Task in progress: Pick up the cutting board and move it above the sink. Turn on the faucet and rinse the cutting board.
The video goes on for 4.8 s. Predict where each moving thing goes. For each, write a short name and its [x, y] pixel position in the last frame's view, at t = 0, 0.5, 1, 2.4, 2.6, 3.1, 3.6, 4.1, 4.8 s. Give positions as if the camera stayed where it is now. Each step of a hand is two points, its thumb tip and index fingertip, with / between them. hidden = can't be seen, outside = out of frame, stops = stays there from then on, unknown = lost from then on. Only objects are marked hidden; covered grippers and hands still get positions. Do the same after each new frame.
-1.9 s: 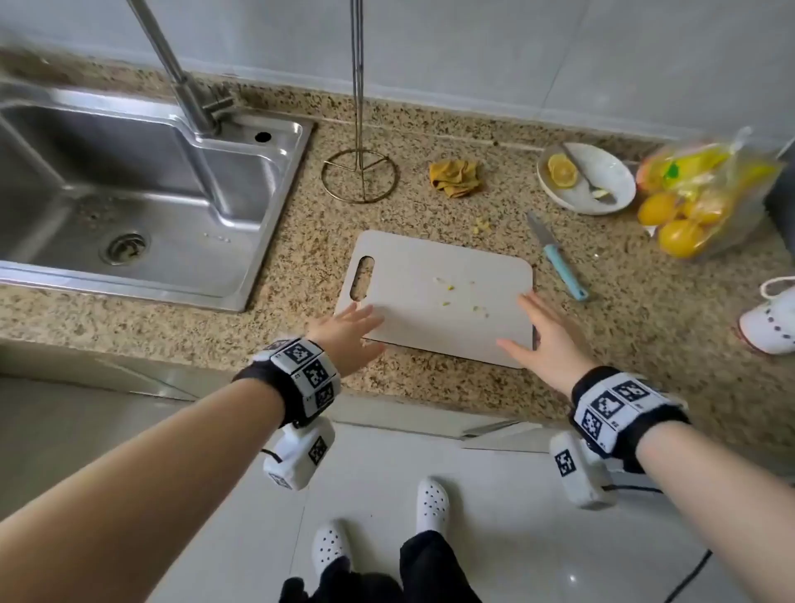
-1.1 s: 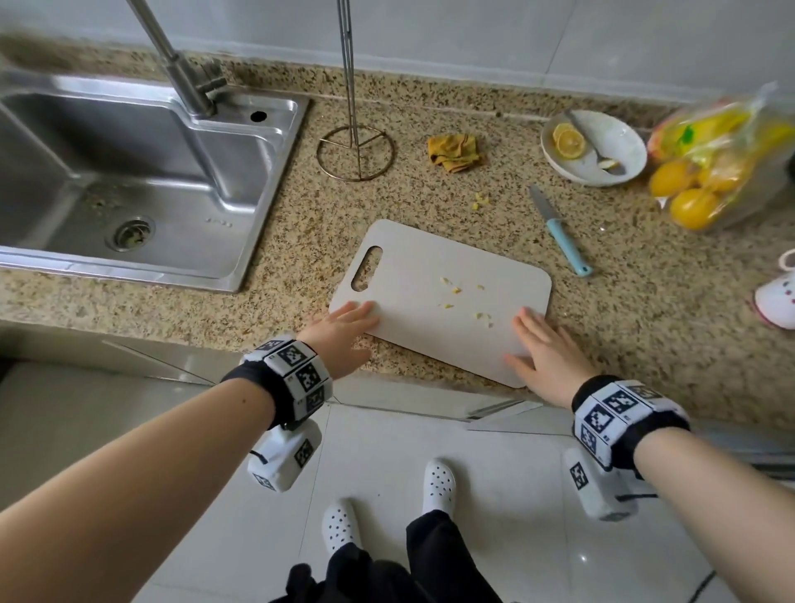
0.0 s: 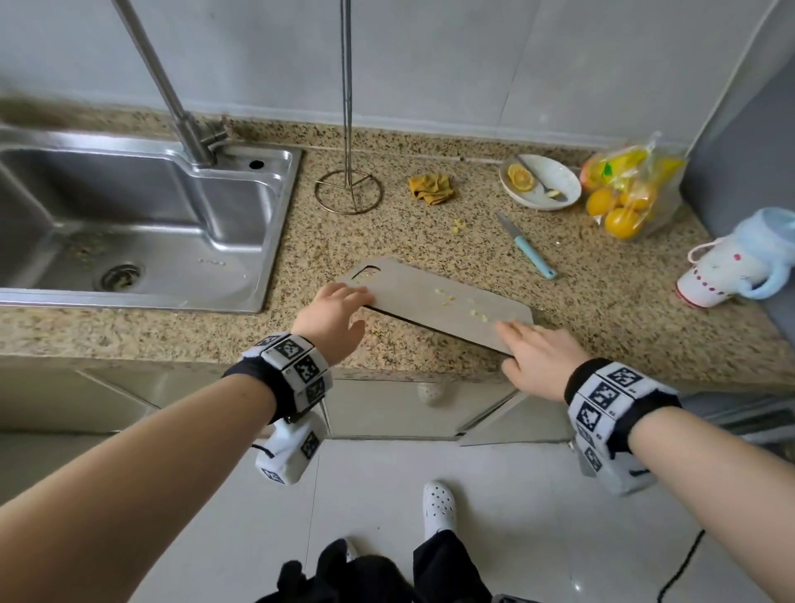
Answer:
beige cutting board: [435, 305] [288, 262] [85, 162] [56, 150] [50, 145] [50, 148] [38, 150] [39, 152] [38, 146]
metal faucet lever: [216, 137] [216, 137] [216, 137] [226, 125] [225, 124] [223, 123] [227, 123] [224, 124] [218, 120]
left hand: [361, 316]/[374, 291] [183, 284]/[189, 283] outside/[2, 191] outside outside outside outside stops
right hand: [504, 350]/[500, 324] [382, 269]/[361, 250] [224, 175]/[190, 153] [194, 135]/[208, 113] [194, 134]/[209, 112] [195, 132]/[211, 112] [202, 135]/[222, 112] stops

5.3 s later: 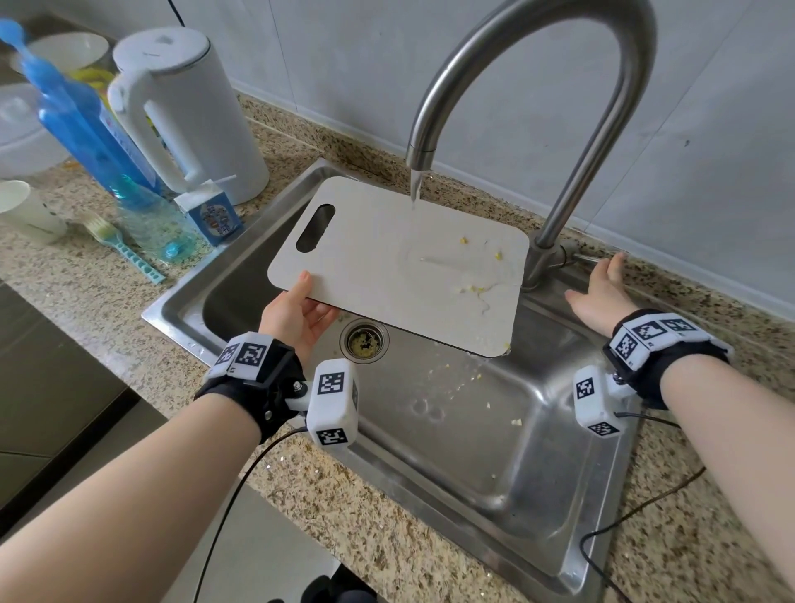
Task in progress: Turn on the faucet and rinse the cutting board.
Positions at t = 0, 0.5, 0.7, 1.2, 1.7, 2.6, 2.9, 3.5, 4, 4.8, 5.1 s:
beige cutting board: [402, 265] [381, 260] [364, 253] [389, 263] [369, 228] [405, 251] [408, 261] [406, 288] [429, 295] [437, 306] [427, 289]
left hand: [308, 273]/[316, 280] [287, 272]/[296, 280] [273, 264]/[283, 271] [309, 243]/[321, 256] [286, 225]/[298, 232] [332, 239]/[336, 243] [329, 250]/[336, 253] [335, 253]/[344, 260] [368, 248]/[381, 263] [382, 243]/[402, 266] [352, 220]/[371, 241]
right hand: [566, 291]/[604, 257] [531, 276]/[555, 233] [480, 287]/[488, 238] [428, 340]/[426, 290] [476, 339]/[489, 296] [388, 308]/[416, 253] [383, 287]/[412, 236] [389, 289]/[423, 229] [418, 305]/[475, 235] [387, 278]/[393, 214] [405, 295]/[429, 240]

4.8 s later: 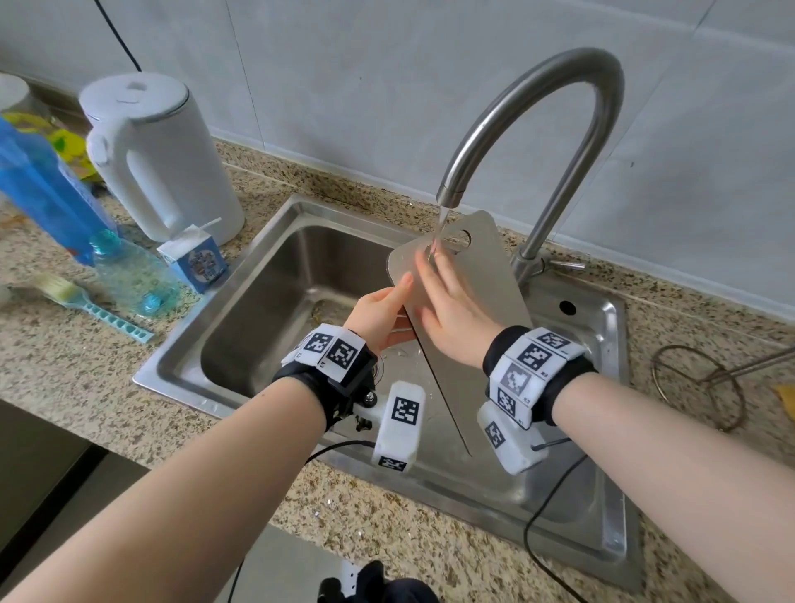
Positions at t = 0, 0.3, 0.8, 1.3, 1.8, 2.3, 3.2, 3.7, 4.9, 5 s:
beige cutting board: [470, 323] [457, 309] [441, 299] [428, 275] [404, 273] [436, 293] [469, 309] [443, 337] [448, 285] [436, 289]
left hand: [412, 271]/[428, 290] [377, 253]/[397, 270] [348, 258]/[366, 270] [337, 263]/[350, 273] [321, 264]/[337, 272] [403, 268]/[402, 276] [402, 303]/[377, 277] [421, 286]/[411, 231] [384, 314]/[370, 307] [365, 308]/[362, 300]
right hand: [420, 303]/[418, 244] [437, 317]/[449, 264] [423, 339]/[417, 285] [436, 347]/[424, 310] [486, 345]/[483, 311] [495, 319]/[488, 306] [527, 324]/[523, 305] [508, 334]/[502, 314] [499, 321]/[490, 306] [489, 329]/[483, 313]

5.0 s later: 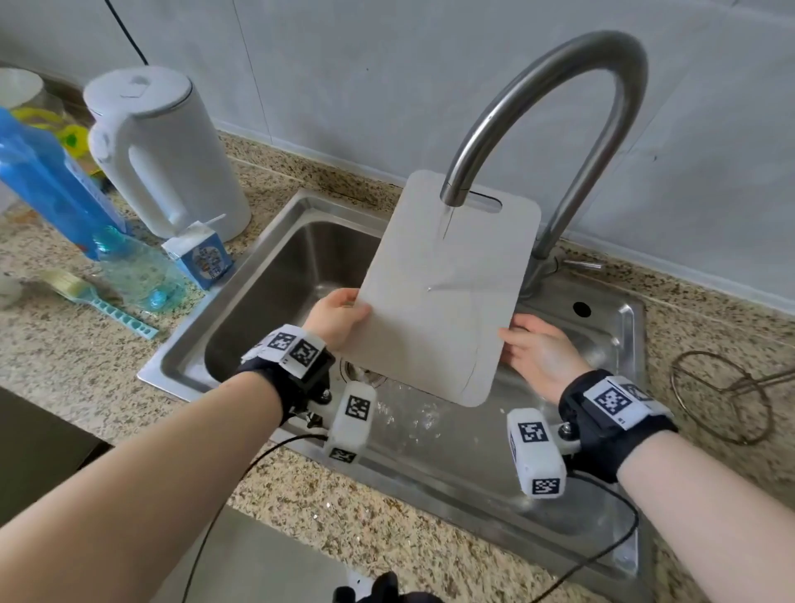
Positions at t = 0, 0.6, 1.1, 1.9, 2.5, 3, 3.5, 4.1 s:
beige cutting board: [442, 290] [377, 299] [386, 286] [413, 275] [417, 273] [433, 282] [410, 303] [419, 331]
left hand: [369, 308]/[366, 299] [307, 247]/[323, 229] [327, 243]/[335, 206] [416, 308]/[406, 265] [367, 312]/[355, 276] [352, 309]/[357, 265] [450, 301]/[459, 250] [426, 280]/[403, 233]
right hand: [497, 332]/[491, 316] [481, 319]/[482, 311] [482, 299]/[470, 304] [513, 294]/[502, 297] [525, 287]/[511, 290] [542, 288]/[527, 294] [496, 289]/[486, 299] [473, 275]/[466, 290]

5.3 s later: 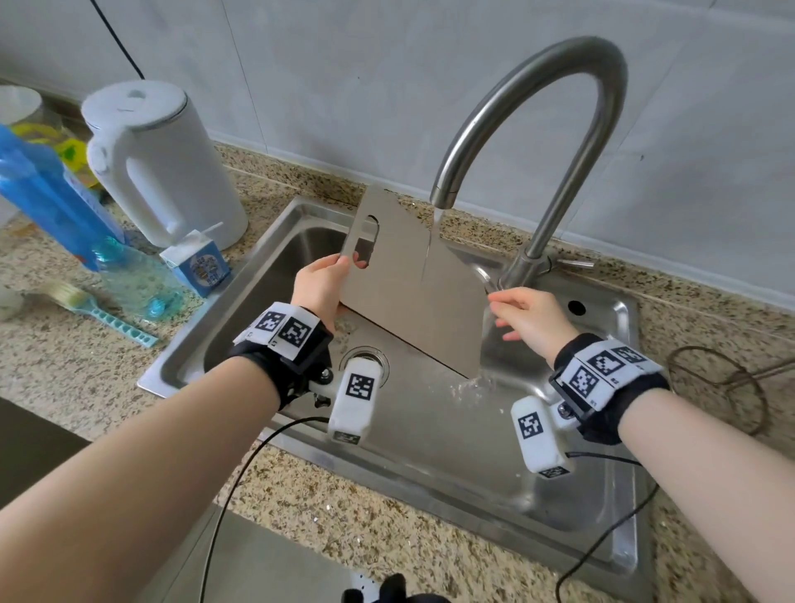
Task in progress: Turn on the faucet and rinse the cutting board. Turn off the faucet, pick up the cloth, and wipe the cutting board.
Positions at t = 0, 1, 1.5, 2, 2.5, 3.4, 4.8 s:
beige cutting board: [414, 283] [446, 322] [448, 321] [471, 328] [499, 349] [570, 391] [647, 404]
left hand: [347, 260]/[361, 258] [343, 271]/[361, 269] [348, 266]/[364, 265] [377, 262]/[395, 268] [421, 279]/[440, 286] [533, 342]/[524, 333] [630, 348]/[635, 353]
right hand: [492, 303]/[485, 296] [563, 280]/[582, 250] [562, 281]/[574, 247] [577, 327]/[586, 286] [635, 384]/[637, 340] outside outside

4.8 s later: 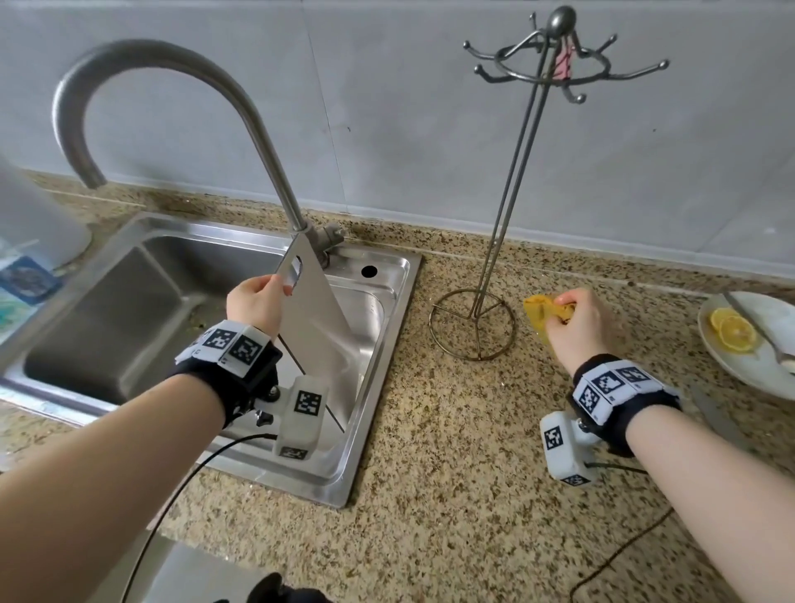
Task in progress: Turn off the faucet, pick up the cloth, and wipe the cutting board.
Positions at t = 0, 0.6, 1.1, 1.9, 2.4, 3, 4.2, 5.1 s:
beige cutting board: [316, 329] [270, 325] [204, 312] [237, 297] [242, 291] [237, 257] [224, 230] [213, 206]
yellow cloth: [544, 315] [439, 304] [320, 211] [155, 225] [258, 172] [184, 290] [297, 212] [344, 178]
left hand: [281, 282]/[293, 286] [210, 277]/[230, 277] [80, 263]/[100, 261] [110, 242]/[143, 236] [98, 237]/[122, 242] [72, 227]/[95, 240] [27, 210]/[71, 219] [8, 209]/[59, 220]
right hand: [552, 308]/[560, 299] [434, 300]/[441, 284] [305, 201]/[314, 180] [181, 230]/[123, 225] [284, 182]/[233, 158] [202, 304]/[168, 317] [323, 220]/[269, 212] [375, 202]/[322, 173]

